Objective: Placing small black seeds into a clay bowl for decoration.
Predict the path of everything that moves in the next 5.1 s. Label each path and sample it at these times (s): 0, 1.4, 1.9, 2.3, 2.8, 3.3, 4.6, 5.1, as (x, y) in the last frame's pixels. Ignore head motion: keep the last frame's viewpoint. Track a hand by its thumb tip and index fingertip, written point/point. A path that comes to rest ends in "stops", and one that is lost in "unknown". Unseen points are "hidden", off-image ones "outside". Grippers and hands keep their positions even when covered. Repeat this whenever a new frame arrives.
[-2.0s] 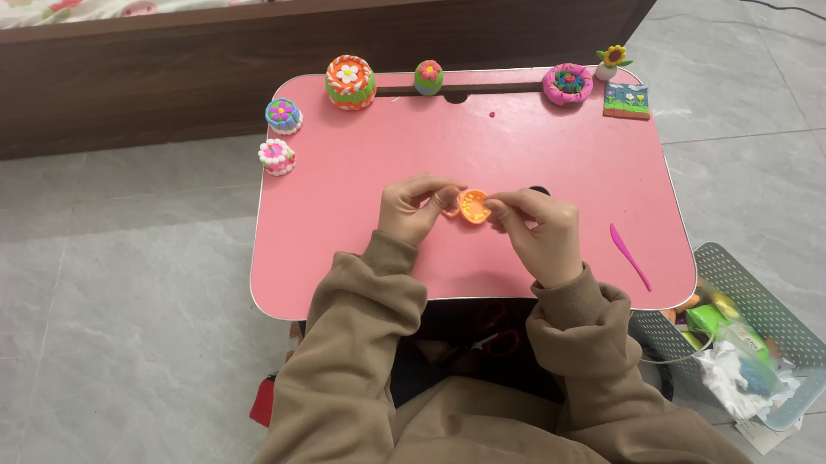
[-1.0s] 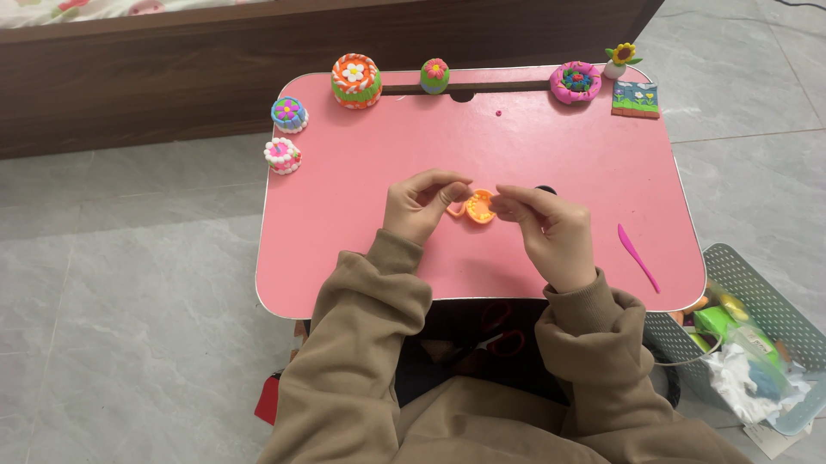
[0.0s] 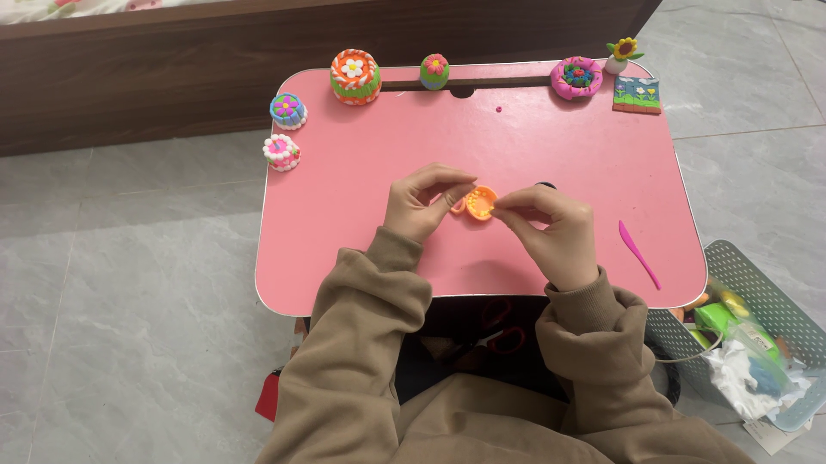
left hand: (471, 189)/(470, 180) (473, 194)/(466, 180) (471, 194)/(466, 184) (474, 197)/(466, 183) (469, 187)/(464, 175) (476, 198)/(479, 178) (456, 168)/(462, 161) (486, 227)/(482, 180)
right hand: (498, 209)/(497, 201) (503, 209)/(512, 201) (508, 208)/(514, 199) (511, 204)/(519, 196) (547, 183)/(553, 178) (511, 206)/(514, 192) (567, 178)/(564, 178) (501, 210)/(499, 206)

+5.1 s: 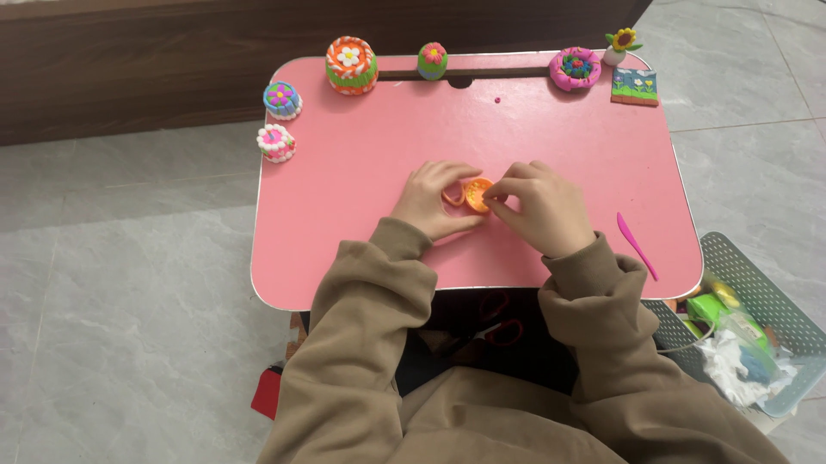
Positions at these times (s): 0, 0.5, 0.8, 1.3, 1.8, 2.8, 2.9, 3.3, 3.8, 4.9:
left hand: (483, 220)/(479, 173) (473, 221)/(478, 182) (474, 221)/(478, 181) (474, 221)/(478, 181) (467, 209)/(479, 181) (464, 208)/(478, 181) (464, 209)/(478, 182) (465, 209)/(478, 182) (470, 202)/(481, 179) (456, 183)/(467, 176)
right hand: (499, 203)/(497, 199) (492, 210)/(492, 208) (491, 210)/(495, 207) (487, 211)/(494, 203) (483, 210)/(488, 208) (478, 216)/(484, 206) (479, 216)/(482, 209) (483, 208)/(490, 204) (521, 179)/(509, 198) (516, 187)/(510, 181)

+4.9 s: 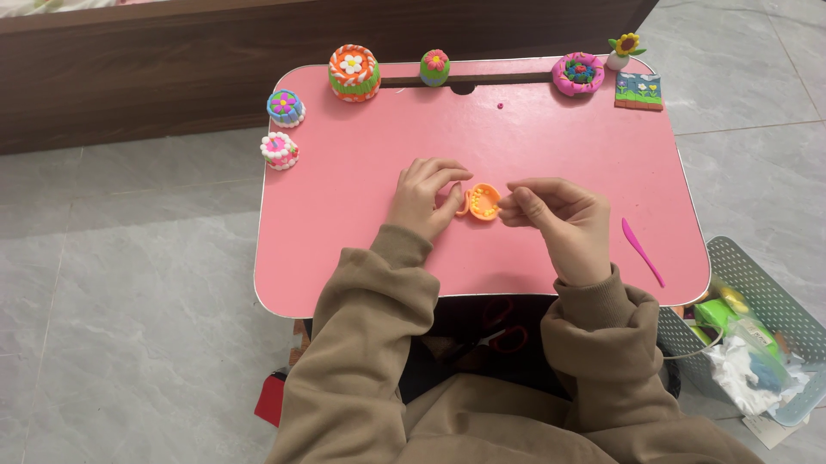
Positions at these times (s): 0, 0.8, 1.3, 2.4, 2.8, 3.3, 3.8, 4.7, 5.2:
right hand: (519, 192)/(514, 186) (507, 200)/(503, 198) (508, 200)/(500, 197) (499, 213)/(501, 201) (501, 209)/(497, 201) (497, 216)/(494, 206) (512, 203)/(500, 199) (510, 213)/(505, 215) (509, 211)/(501, 211)

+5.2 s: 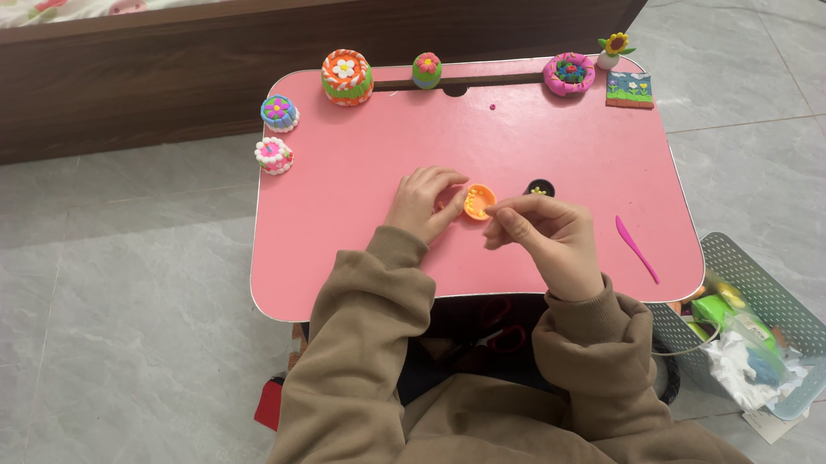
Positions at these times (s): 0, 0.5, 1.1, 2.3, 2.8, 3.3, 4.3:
left hand: (466, 197)/(467, 184) (478, 216)/(473, 183) (480, 232)/(474, 186) (474, 232)/(475, 188) stops
right hand: (501, 212)/(493, 212) (504, 210)/(502, 201) (549, 175)/(548, 172) (492, 219)/(492, 214) (492, 221)/(493, 216) (484, 227)/(496, 216) (483, 231)/(494, 218)

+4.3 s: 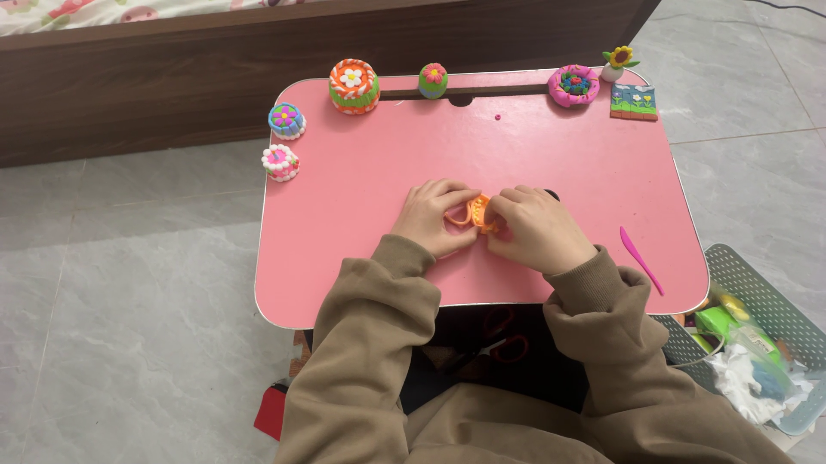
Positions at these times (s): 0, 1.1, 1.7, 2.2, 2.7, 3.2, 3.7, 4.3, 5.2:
left hand: (478, 236)/(480, 198) (489, 227)/(490, 192) (478, 210)/(485, 204) (481, 211)/(485, 209) (478, 216)/(478, 215) (467, 197)/(470, 210) (471, 200)/(478, 204) (463, 221)/(463, 210) (466, 228)/(467, 218)
right hand: (489, 237)/(500, 224) (495, 217)/(497, 207) (492, 208)/(493, 202) (493, 212)/(493, 203) (497, 210)/(500, 200) (509, 206)/(506, 198) (506, 206)/(506, 199) (491, 235)/(490, 224) (491, 243)/(491, 226)

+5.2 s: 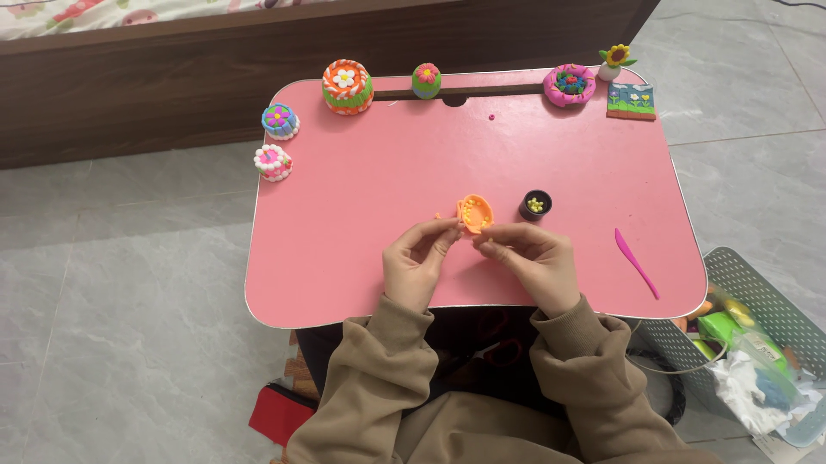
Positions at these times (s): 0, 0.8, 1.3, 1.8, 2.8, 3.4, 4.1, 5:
left hand: (458, 232)/(459, 222) (450, 232)/(449, 233) (458, 242)/(448, 234) (456, 234)/(457, 230) (467, 246)/(461, 235) stops
right hand: (484, 247)/(485, 230) (492, 236)/(486, 237) (487, 247)/(489, 236) (489, 246)/(486, 242) (485, 256)/(491, 243) (493, 240)/(489, 243) (492, 238)/(487, 229) (550, 200)/(555, 189)

